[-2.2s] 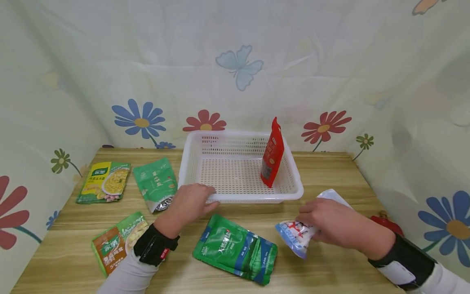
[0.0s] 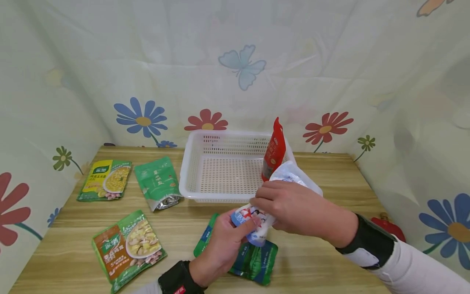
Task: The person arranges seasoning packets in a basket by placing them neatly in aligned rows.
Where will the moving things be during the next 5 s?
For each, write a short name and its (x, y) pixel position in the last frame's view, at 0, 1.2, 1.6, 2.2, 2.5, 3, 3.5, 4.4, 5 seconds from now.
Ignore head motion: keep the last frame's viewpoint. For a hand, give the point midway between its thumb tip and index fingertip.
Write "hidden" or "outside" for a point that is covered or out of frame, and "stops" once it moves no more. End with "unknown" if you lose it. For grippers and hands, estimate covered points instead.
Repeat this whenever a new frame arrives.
white and blue salt pouch: (275, 202) (258, 181) (266, 184) (269, 185) (268, 185) (264, 186) (263, 166) (250, 144) (252, 146)
left hand: (261, 210) (245, 198) (250, 202) (255, 205) (255, 205) (253, 206) (237, 196) (218, 197) (216, 195)
right hand: (264, 215) (287, 198) (273, 180) (268, 178) (268, 174) (268, 172) (264, 153) (252, 136) (253, 136)

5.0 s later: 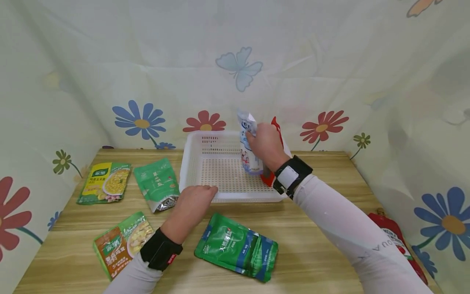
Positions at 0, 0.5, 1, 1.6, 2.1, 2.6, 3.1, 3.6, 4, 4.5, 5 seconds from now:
white and blue salt pouch: (250, 146) (248, 153) (248, 155) (249, 156) (248, 158) (249, 161) (250, 159) (254, 160) stops
right hand: (251, 136) (250, 144) (250, 145) (251, 144) (253, 152) (254, 159) (258, 158) (261, 159) (261, 161) (262, 161) (264, 173)

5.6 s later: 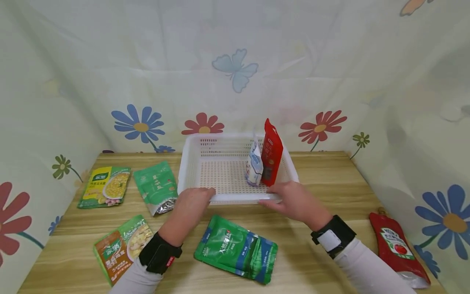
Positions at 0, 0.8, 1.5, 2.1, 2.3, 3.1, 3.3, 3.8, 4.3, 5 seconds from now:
left hand: (214, 198) (217, 196) (213, 223) (211, 225) (211, 224) (219, 233) (219, 232) (215, 225) (225, 226) (230, 235)

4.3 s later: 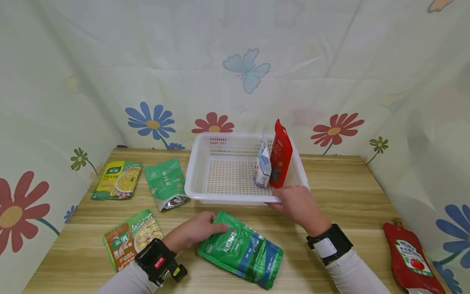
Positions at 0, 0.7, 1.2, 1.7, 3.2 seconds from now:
dark green pouch with blue stripe: (241, 249) (241, 250) (239, 246) (238, 241) (235, 229)
left hand: (230, 226) (234, 235) (235, 230) (239, 225) (236, 217)
right hand: (272, 200) (272, 200) (272, 200) (270, 201) (235, 235)

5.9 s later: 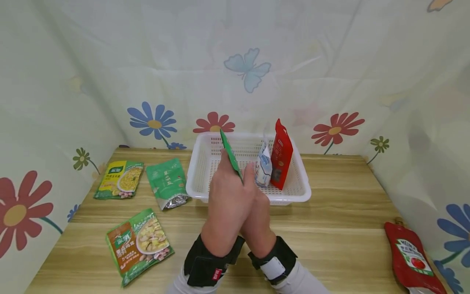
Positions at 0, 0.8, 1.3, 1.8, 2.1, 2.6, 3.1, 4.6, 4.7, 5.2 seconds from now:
dark green pouch with blue stripe: (236, 168) (233, 168) (232, 175) (229, 169) (230, 166) (231, 161) (230, 154) (248, 159) (249, 159) (253, 160)
left hand: (249, 157) (241, 168) (234, 168) (232, 163) (234, 157) (236, 150) (237, 138) (254, 147) (255, 148) (259, 154)

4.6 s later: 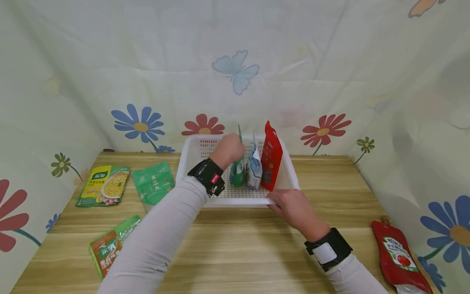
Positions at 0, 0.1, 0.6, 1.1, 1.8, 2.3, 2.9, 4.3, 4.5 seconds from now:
left hand: (244, 149) (245, 150) (249, 157) (250, 160) (249, 160) (247, 166) (232, 167) (157, 191) (160, 191)

